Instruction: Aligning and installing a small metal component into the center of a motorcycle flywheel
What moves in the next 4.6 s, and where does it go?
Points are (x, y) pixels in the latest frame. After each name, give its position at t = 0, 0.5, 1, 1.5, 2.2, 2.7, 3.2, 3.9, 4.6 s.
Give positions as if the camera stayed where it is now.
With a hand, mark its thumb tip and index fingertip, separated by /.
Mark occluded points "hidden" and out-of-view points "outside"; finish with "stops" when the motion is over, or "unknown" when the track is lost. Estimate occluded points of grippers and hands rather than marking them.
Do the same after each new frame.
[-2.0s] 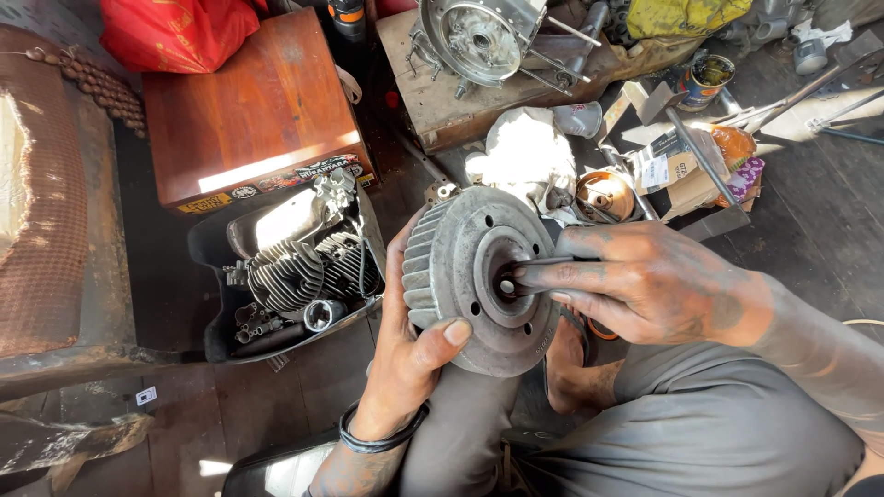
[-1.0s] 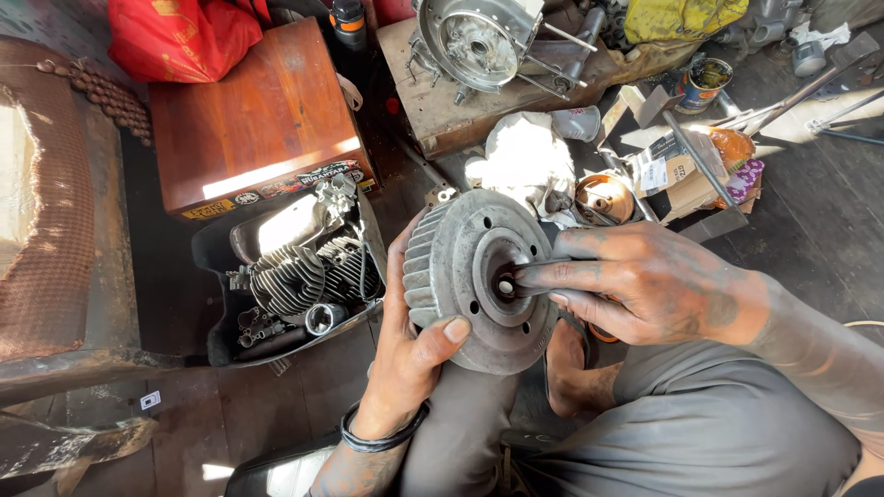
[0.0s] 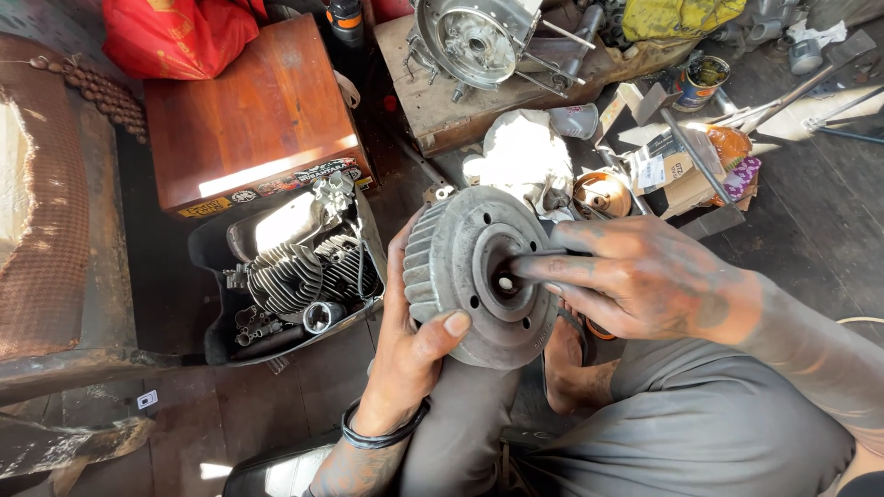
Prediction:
right hand: (558, 290)/(520, 268) (562, 301)/(529, 278) (554, 291)/(520, 268) (560, 297)/(532, 282) (559, 295)/(531, 273) (558, 298)/(531, 282) (557, 289)/(524, 270) (554, 290)/(516, 268) (559, 296)/(524, 276)

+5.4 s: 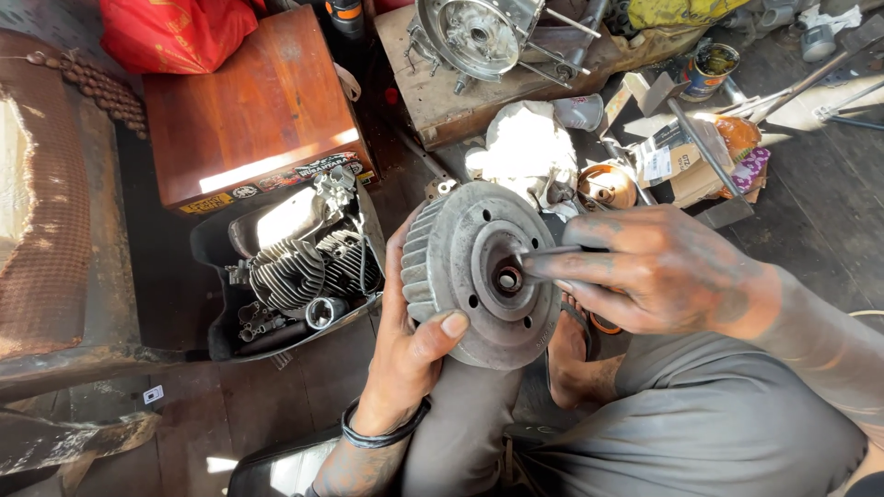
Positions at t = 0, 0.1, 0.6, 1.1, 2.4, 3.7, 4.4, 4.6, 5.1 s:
right hand: (567, 287)/(531, 263) (560, 289)/(523, 262) (571, 292)/(544, 276) (564, 289)/(522, 265) (564, 272)/(515, 260) (563, 280)/(517, 265) (566, 279)/(519, 266) (567, 288)/(530, 269) (561, 282)/(520, 269)

